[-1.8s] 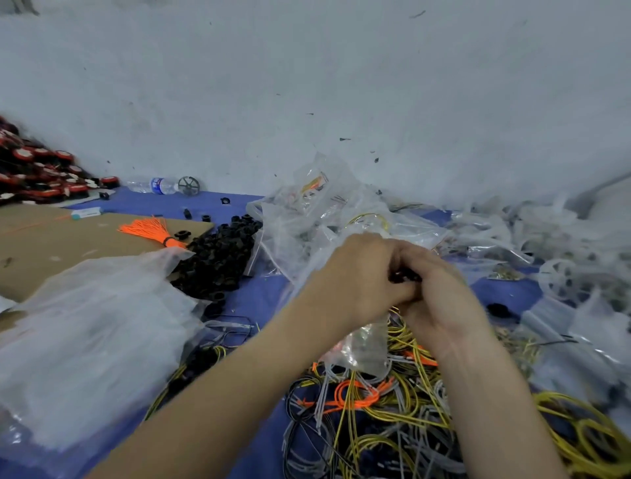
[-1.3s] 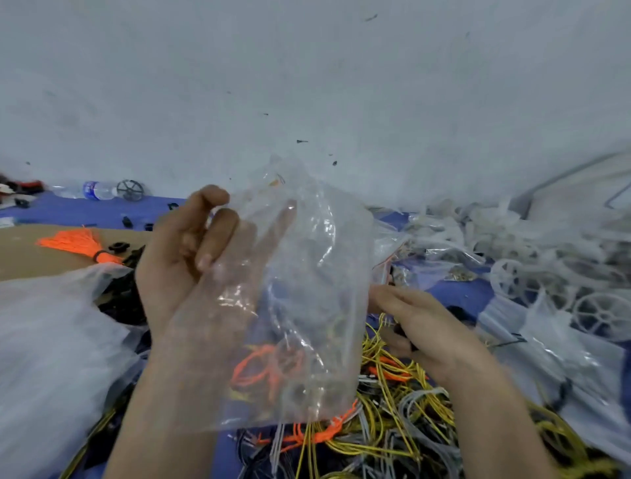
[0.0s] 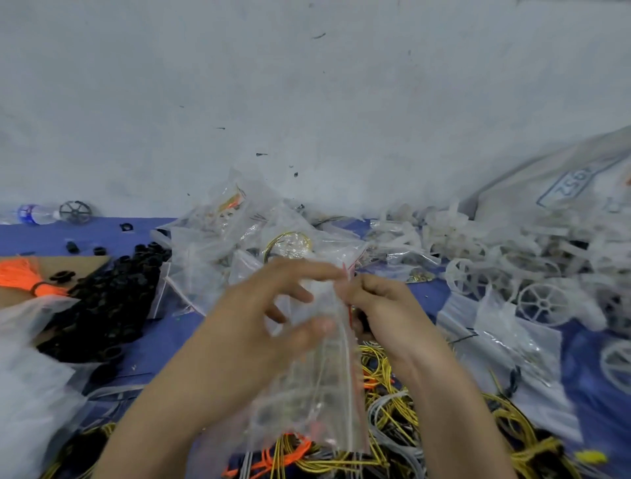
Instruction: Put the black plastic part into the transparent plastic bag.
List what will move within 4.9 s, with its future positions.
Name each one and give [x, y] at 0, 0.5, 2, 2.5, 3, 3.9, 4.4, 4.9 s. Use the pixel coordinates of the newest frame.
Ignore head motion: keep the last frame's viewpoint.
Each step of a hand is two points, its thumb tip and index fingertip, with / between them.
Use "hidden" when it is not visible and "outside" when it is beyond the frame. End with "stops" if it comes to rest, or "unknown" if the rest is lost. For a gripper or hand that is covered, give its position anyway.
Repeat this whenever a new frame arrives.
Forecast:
clear zip bag with red strip: [306, 380] [326, 362] [281, 347] [344, 396] [395, 388] [391, 364] [385, 355] [392, 358]
small black plastic part: [362, 320] [387, 321] [439, 291] hidden hidden [434, 370] [420, 382] hidden
small clear packet of metal hardware: hidden hidden [463, 275] [376, 400] [407, 404] [397, 380] [381, 385] hidden
white plastic spoked wheel parts: hidden hidden hidden hidden hidden hidden [621, 256] [477, 287]
left hand: [339, 324]/[355, 284] [357, 334]/[350, 356] [289, 291]/[289, 325] [362, 310]/[334, 348] [365, 296]/[395, 276] [351, 297]/[388, 287] [349, 282]/[368, 258] [354, 271]/[382, 263]
right hand: [336, 284]/[339, 305] [353, 279]/[373, 311] [454, 268]/[436, 269] [362, 368]/[353, 360] [373, 335]/[361, 352] [563, 310]/[592, 281] outside [480, 231]/[487, 218]

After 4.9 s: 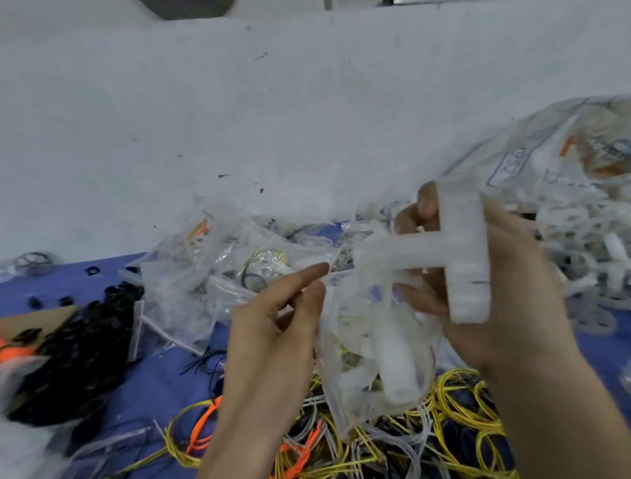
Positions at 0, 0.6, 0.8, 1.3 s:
clear zip bag with red strip: [365, 356] [352, 341] [341, 335] [292, 323]
white plastic spoked wheel parts: [424, 277] [356, 372] [342, 360] [295, 380]
left hand: [318, 280]/[342, 269] [318, 278]/[342, 253] [291, 273]/[316, 252] [202, 263]/[227, 247]
right hand: [419, 226]/[420, 215] [365, 286]/[322, 276] [354, 288]/[314, 259] [393, 361]/[372, 344]

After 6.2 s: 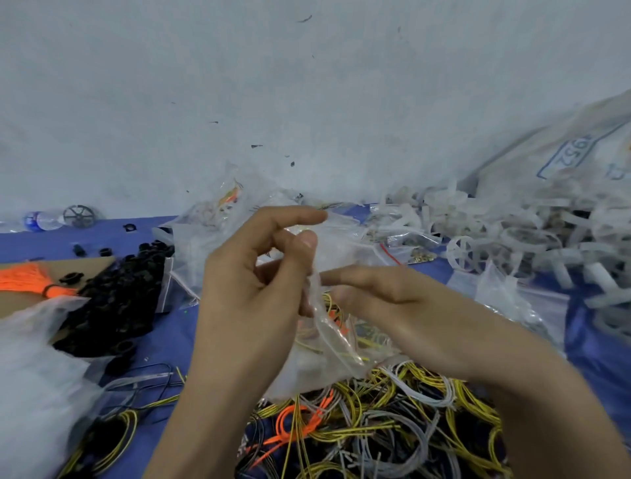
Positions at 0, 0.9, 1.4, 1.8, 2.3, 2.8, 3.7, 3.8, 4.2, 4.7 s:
clear zip bag with red strip: [335, 326] [334, 317] [362, 288] [369, 326] [377, 352] [395, 346] [398, 351] [397, 349] [394, 348] [401, 346]
small black plastic part: hidden hidden [401, 398] [396, 398] [409, 430] [409, 432] [413, 438] [411, 438] [416, 437] hidden
white plastic spoked wheel parts: [306, 370] [309, 357] [367, 368] [364, 382] [369, 392] [387, 393] [388, 399] [387, 399] [381, 393] [390, 390]
bunch of yellow, orange and black cords: [345, 331] [341, 322] [382, 313] [379, 325] [392, 347] [405, 346] [408, 346] stops
left hand: [313, 230]/[339, 217] [335, 324]/[325, 333] [241, 202]/[274, 209] [288, 252]/[303, 232] [313, 229]/[305, 217] [364, 250]/[353, 264] [365, 260]/[360, 276] [364, 262]/[360, 273] [344, 259]/[341, 273] [368, 254]/[371, 269]
right hand: [329, 301]/[298, 283] [414, 244]/[402, 238] [430, 195]/[431, 173] [384, 223]/[373, 206] [323, 307]/[316, 307] [347, 285]/[366, 284] [364, 270]/[360, 271] [361, 267]/[357, 271] [357, 258]/[360, 264] [378, 250]/[375, 262]

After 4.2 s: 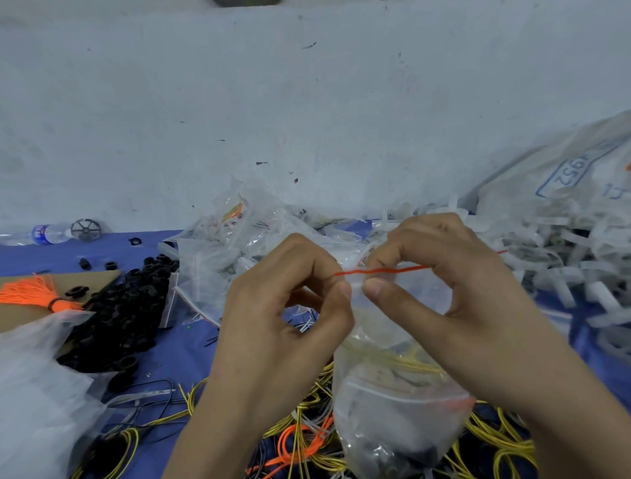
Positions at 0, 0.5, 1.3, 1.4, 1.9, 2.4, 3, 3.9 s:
clear zip bag with red strip: [396, 370] [403, 371] [394, 372] [393, 371] [389, 370] [386, 363] [382, 356] [379, 349]
white plastic spoked wheel parts: [385, 415] [393, 412] [380, 397] [378, 395] [378, 392] [379, 390] [376, 391] [373, 392]
bunch of yellow, orange and black cords: [411, 373] [413, 375] [405, 377] [405, 376] [399, 377] [394, 377] [391, 375] [388, 373]
left hand: [348, 282]/[345, 295] [371, 277]/[374, 292] [373, 285]/[371, 294] [370, 285]/[367, 295] [372, 281]/[366, 288] [364, 277]/[356, 292] [354, 272]/[348, 291] [349, 272]/[343, 291]
right hand: [361, 282]/[363, 287] [381, 275]/[377, 286] [378, 281]/[375, 285] [386, 276]/[382, 280] [389, 270]/[389, 279] [400, 270]/[404, 274] [413, 249]/[432, 252] [457, 249]/[466, 253]

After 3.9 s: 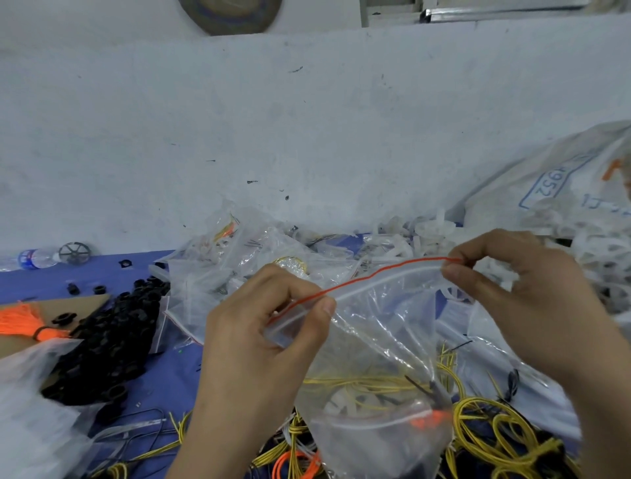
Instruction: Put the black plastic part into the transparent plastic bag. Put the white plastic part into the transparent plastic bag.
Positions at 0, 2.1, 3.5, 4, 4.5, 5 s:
clear zip bag with red strip: [375, 365] [360, 223] stops
bunch of yellow, orange and black cords: [385, 390] [362, 225] stops
clear zip bag with red strip: hidden [90, 427] [390, 355] [279, 282] [296, 281] [318, 296]
small black plastic part: hidden [100, 294] [278, 334] [287, 329] [294, 324] [336, 309]
left hand: [335, 297]/[330, 316] [100, 314]/[85, 285] [334, 321]/[308, 356] [290, 281]/[307, 286] [302, 284]/[316, 282] [323, 280]/[350, 296]

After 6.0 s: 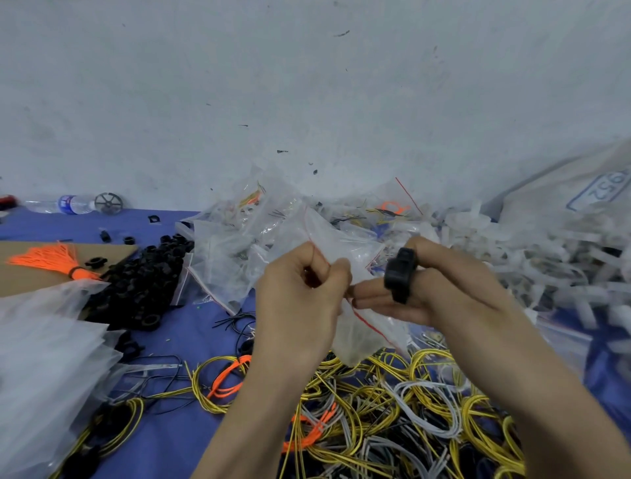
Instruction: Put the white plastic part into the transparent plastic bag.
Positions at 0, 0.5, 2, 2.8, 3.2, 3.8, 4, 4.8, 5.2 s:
clear zip bag with red strip: [345, 291] [353, 327] [335, 303] [398, 305] [430, 305] [413, 297] [417, 299] [408, 303] [395, 302]
small black plastic part: [400, 275] [363, 293] hidden hidden hidden hidden hidden hidden hidden
small clear packet of metal hardware: hidden hidden [435, 269] [370, 304] [391, 344] [401, 354] [401, 352] [408, 353] hidden
white plastic spoked wheel parts: hidden hidden hidden hidden hidden hidden hidden [501, 286] [448, 311]
left hand: [342, 258]/[333, 291] [363, 256]/[342, 268] [344, 300]/[349, 242] unknown
right hand: [383, 268]/[386, 292] [355, 290]/[355, 307] [458, 247]/[459, 252] [408, 243]/[383, 235] [396, 317]/[388, 314] [590, 288]/[606, 254] [617, 369]/[626, 350] [543, 247]/[509, 239] [464, 274]/[428, 267]

